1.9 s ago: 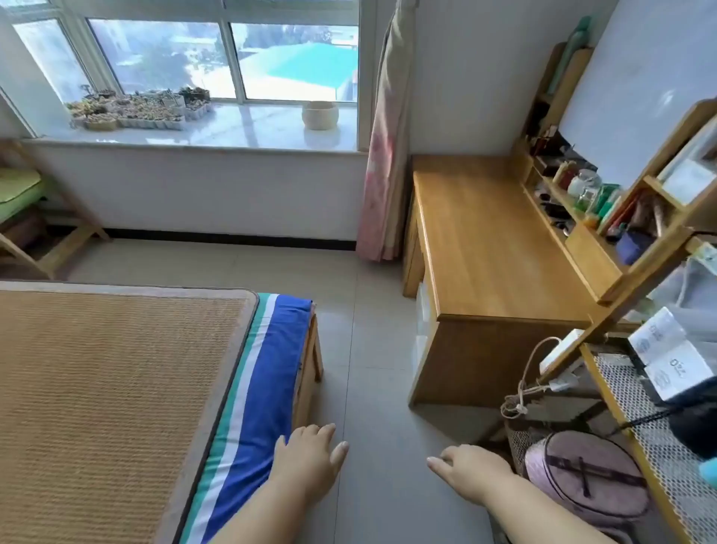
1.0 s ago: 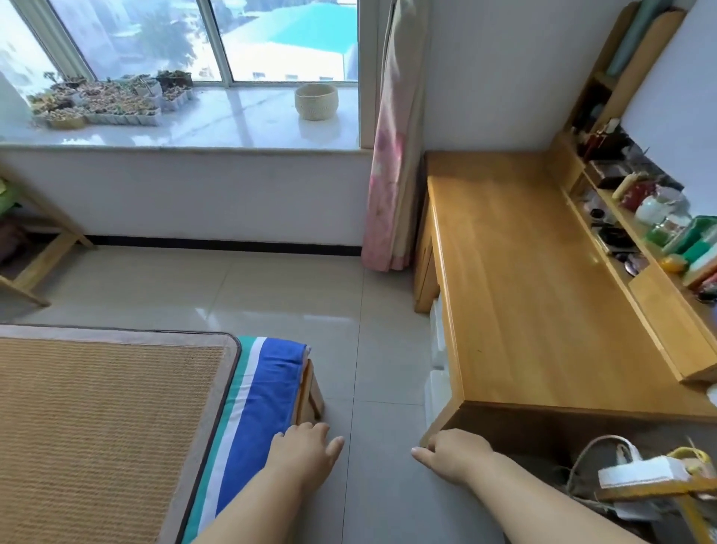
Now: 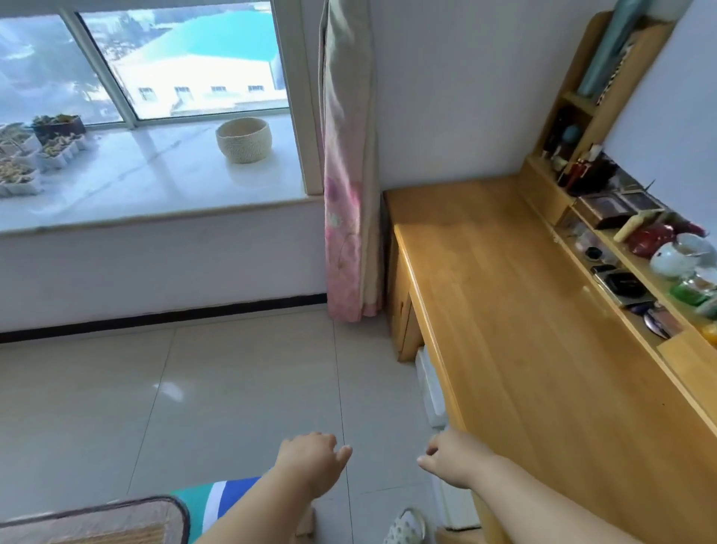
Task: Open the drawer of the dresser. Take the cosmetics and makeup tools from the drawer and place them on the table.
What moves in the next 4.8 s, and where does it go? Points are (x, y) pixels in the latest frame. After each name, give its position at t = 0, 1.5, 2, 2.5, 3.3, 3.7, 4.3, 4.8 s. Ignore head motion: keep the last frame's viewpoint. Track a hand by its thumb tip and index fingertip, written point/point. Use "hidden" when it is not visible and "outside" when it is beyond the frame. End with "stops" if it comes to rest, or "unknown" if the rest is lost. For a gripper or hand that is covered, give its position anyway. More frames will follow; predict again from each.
small wooden drawer: (692, 370) (692, 370) (692, 370) outside (706, 413) (694, 421) (692, 425) (682, 430)
left hand: (347, 446)/(329, 457) (562, 341)/(553, 347) (621, 339)/(640, 344) (668, 349)/(686, 331) (639, 359)/(664, 338) (625, 359)/(649, 346) (625, 352)/(636, 352) (635, 350)/(634, 351)
right hand: (419, 457)/(437, 471) (616, 431)/(626, 447) outside/(714, 458) outside outside outside outside outside

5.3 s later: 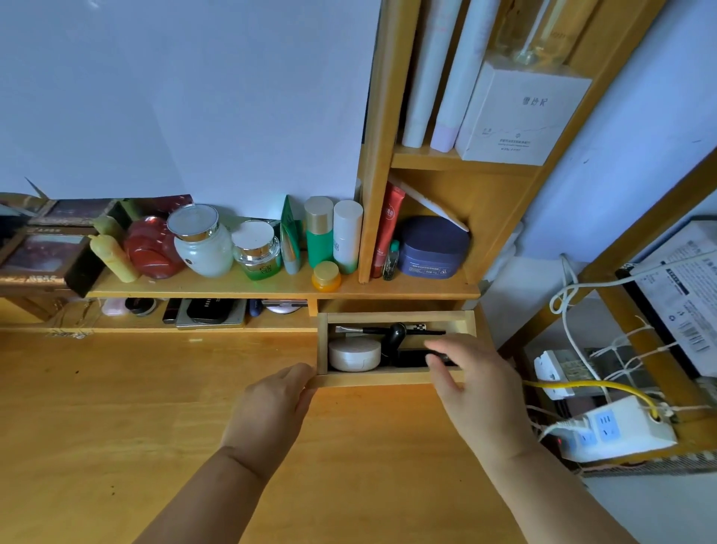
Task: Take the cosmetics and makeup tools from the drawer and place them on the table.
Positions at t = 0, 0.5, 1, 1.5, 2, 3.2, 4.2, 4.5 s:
small wooden drawer: (398, 350) (398, 349) (400, 350) (393, 340) (406, 332) stops
small dark bottle with rounded black cap: (393, 341) (393, 341) (393, 340) (405, 327) (339, 352) (57, 449) (55, 457) (55, 457)
left hand: (314, 390)/(311, 385) (312, 384)/(310, 384) (312, 387)/(312, 386) (314, 360)/(315, 356) (265, 446)/(260, 407) (141, 540)/(153, 503) outside/(152, 509) (201, 498)/(209, 463)
right hand: (429, 357)/(425, 340) (393, 349)/(396, 338) (385, 329)/(398, 338) (401, 323)/(408, 308) (332, 355)/(333, 334) (24, 473)/(52, 437) (114, 442)/(128, 409) (273, 454)/(266, 433)

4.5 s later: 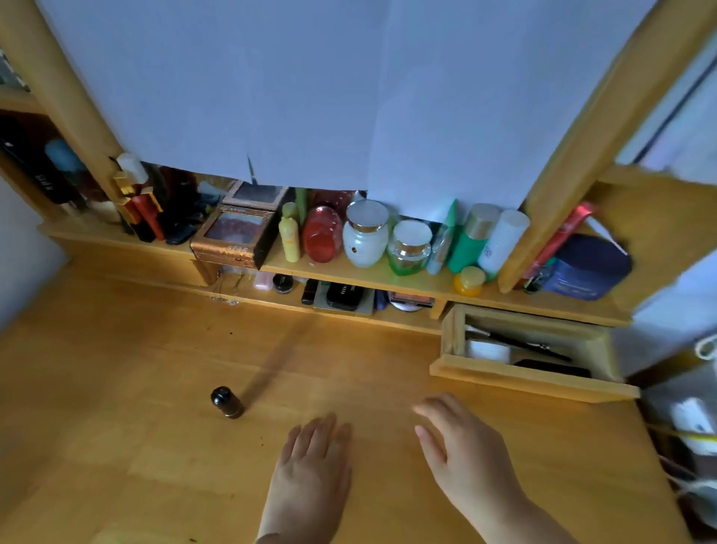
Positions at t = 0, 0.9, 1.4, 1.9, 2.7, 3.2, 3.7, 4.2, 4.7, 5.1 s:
small wooden drawer: (531, 357) (509, 362) (527, 371) (526, 362) (529, 354) stops
round white powder compact: (488, 351) (488, 351) (488, 351) (495, 359) (502, 352) (372, 409) (288, 410) stops
left hand: (346, 466)/(346, 437) (441, 395)/(449, 382) (453, 392)/(445, 391) (442, 400)/(446, 387) (454, 369)/(451, 329) (338, 488)/(337, 466) (322, 497)/(324, 469) (319, 495)/(318, 469) (361, 491)/(359, 462) (434, 411)/(424, 386)
right hand: (414, 442)/(408, 420) (585, 422)/(581, 402) (482, 378)/(496, 329) (491, 365)/(492, 342) (489, 367)/(519, 321) (353, 435)/(383, 362) (260, 426)/(300, 373) (256, 425)/(309, 375) (425, 472)/(427, 452) (562, 423)/(565, 395)

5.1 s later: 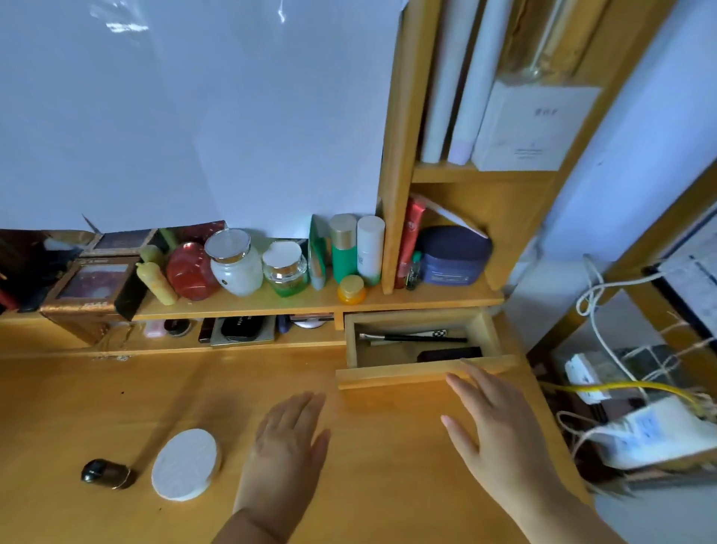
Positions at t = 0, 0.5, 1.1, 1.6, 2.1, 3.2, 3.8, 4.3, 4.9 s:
small wooden drawer: (421, 348) (419, 348) (427, 361) (428, 362) (428, 361) (425, 350) stops
white makeup pen with checkered end: (420, 333) (420, 333) (420, 333) (420, 333) (431, 346) (407, 377) (390, 339) (268, 479) (245, 481)
left hand: (328, 429)/(321, 404) (344, 402)/(345, 383) (345, 417)/(344, 405) (345, 420)/(344, 404) (344, 418)/(342, 406) (350, 376)/(350, 367) (341, 397)/(327, 348) outside/(260, 540) outside
right hand: (443, 411)/(450, 382) (456, 387)/(452, 364) (401, 364)/(404, 352) (378, 366)/(393, 372) (361, 396)/(378, 373) (403, 374)/(394, 375) (386, 328)/(381, 304) (268, 426)/(272, 419) (245, 418)/(252, 413)

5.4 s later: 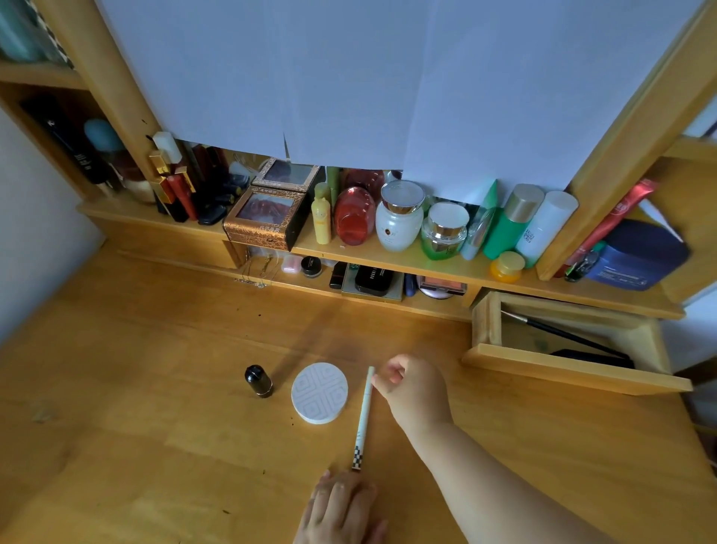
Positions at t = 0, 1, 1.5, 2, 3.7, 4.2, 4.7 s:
thin black makeup brush: (565, 334) (565, 334) (565, 334) (561, 334) hidden hidden (495, 356)
left hand: (385, 505)/(377, 493) (484, 376)/(486, 341) (484, 382)/(490, 370) (486, 384)/(492, 372) unknown
right hand: (373, 370)/(383, 361) (612, 392)/(608, 363) (608, 402)/(608, 385) (569, 337)/(561, 335) unknown

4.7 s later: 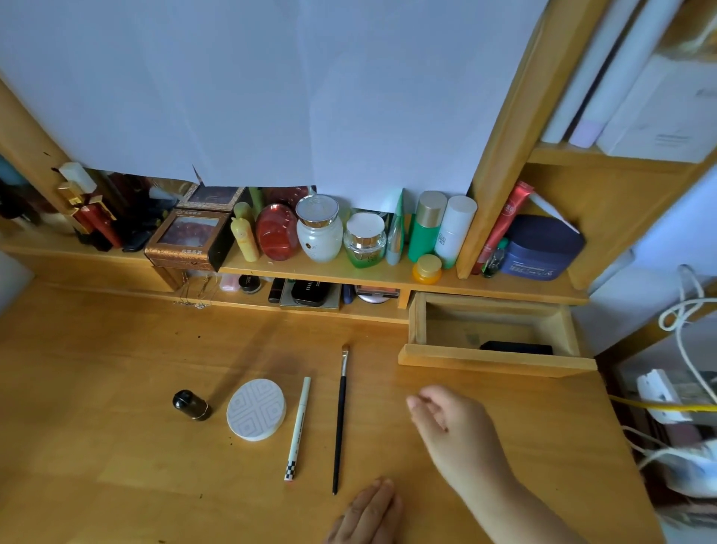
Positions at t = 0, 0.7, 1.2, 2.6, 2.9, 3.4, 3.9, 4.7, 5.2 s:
black rectangular cosmetic case: (516, 348) (516, 348) (516, 348) (507, 358) (510, 352) (509, 383) (469, 450) (422, 463) (414, 465)

